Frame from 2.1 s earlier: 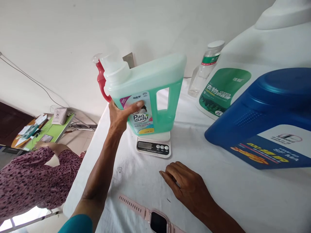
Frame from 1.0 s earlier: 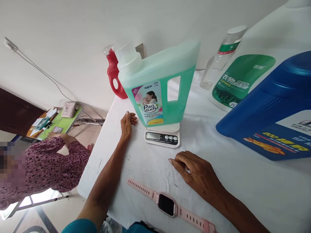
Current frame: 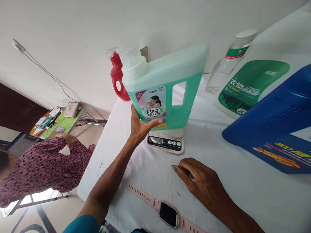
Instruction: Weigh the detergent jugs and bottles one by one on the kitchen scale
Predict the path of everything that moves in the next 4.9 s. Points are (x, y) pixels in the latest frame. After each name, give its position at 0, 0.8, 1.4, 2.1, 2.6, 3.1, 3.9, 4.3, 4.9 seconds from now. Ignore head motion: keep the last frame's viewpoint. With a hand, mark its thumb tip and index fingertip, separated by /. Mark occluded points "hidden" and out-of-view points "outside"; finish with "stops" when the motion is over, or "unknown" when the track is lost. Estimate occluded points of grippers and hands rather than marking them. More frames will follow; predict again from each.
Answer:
translucent green detergent jug: (163, 92) (123, 94) (119, 94) (118, 91) stops
blue motor oil bottle: (277, 126) (277, 126) (277, 126) (277, 126) (224, 113) (183, 102) (170, 102) (175, 101) (177, 102)
left hand: (160, 119)/(143, 100) (123, 100)/(117, 96) (118, 98)/(113, 96) (123, 106)/(110, 104) (143, 116)/(142, 115) (147, 119)/(144, 117) stops

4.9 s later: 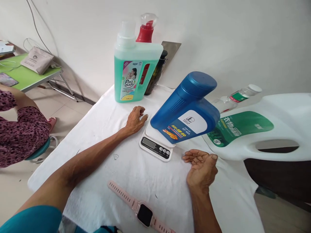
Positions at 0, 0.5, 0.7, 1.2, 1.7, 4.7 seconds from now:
blue motor oil bottle: (186, 113) (186, 113) (186, 113) (187, 113) (200, 94) (171, 77)
white detergent jug with green label: (262, 128) (262, 128) (262, 128) (262, 128) (262, 128) (206, 103)
right hand: (217, 155)/(191, 152) (214, 155)/(190, 151) (207, 152)/(191, 149) (176, 123)/(196, 115) (189, 98)/(209, 93) (242, 100)/(247, 126)

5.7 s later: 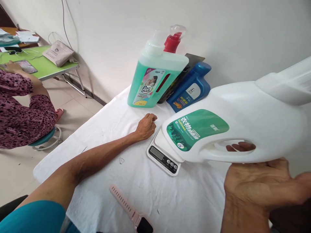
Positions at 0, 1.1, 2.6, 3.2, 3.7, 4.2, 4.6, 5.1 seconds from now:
white detergent jug with green label: hidden (231, 125) (219, 89) (198, 93) stops
clear plastic water bottle: hidden hidden (250, 120) (250, 120) (250, 120) (240, 134) (219, 130) (190, 126)

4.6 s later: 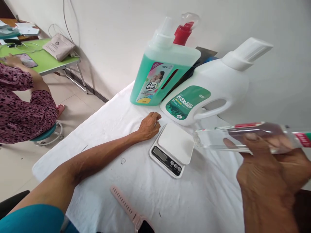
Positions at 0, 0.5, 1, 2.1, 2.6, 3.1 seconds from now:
clear plastic water bottle: (253, 138) (207, 129) hidden (215, 130) (215, 130) hidden
left hand: (155, 124)/(161, 120) (155, 124)/(161, 120) (155, 123)/(161, 120) (155, 123)/(161, 119) (155, 123)/(161, 119) (153, 118)/(158, 114)
right hand: (240, 132)/(255, 131) (189, 131)/(208, 123) unknown

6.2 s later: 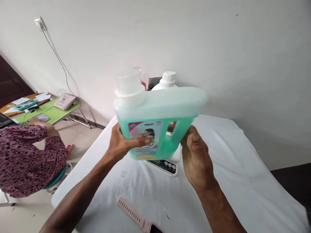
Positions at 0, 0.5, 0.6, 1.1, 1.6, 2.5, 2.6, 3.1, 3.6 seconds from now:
translucent green detergent jug: (155, 122) (185, 117) (184, 117) (179, 115) (178, 115) (178, 115) (178, 115) (178, 116) (241, 110)
left hand: (150, 139)/(144, 126) (180, 131)/(172, 117) (179, 130)/(172, 117) (174, 125)/(169, 114) (145, 128)/(149, 131) (146, 130)/(148, 136) (146, 130)/(148, 136) (146, 129)/(149, 137) (146, 130)/(150, 134)
right hand: (192, 131)/(171, 124) (207, 118)/(199, 125) (206, 119)/(198, 125) (199, 121)/(191, 123) (212, 153)/(201, 154) (224, 139)/(211, 136) (228, 130)/(215, 126) (197, 109)/(197, 118) (266, 103)/(272, 123)

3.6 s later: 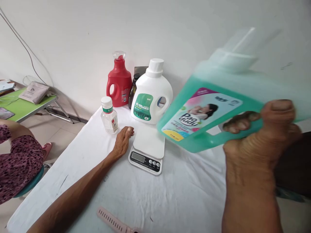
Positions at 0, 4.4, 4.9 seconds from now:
translucent green detergent jug: (226, 107) (193, 98) (193, 98)
left hand: (129, 128)/(134, 131) outside/(225, 170) outside

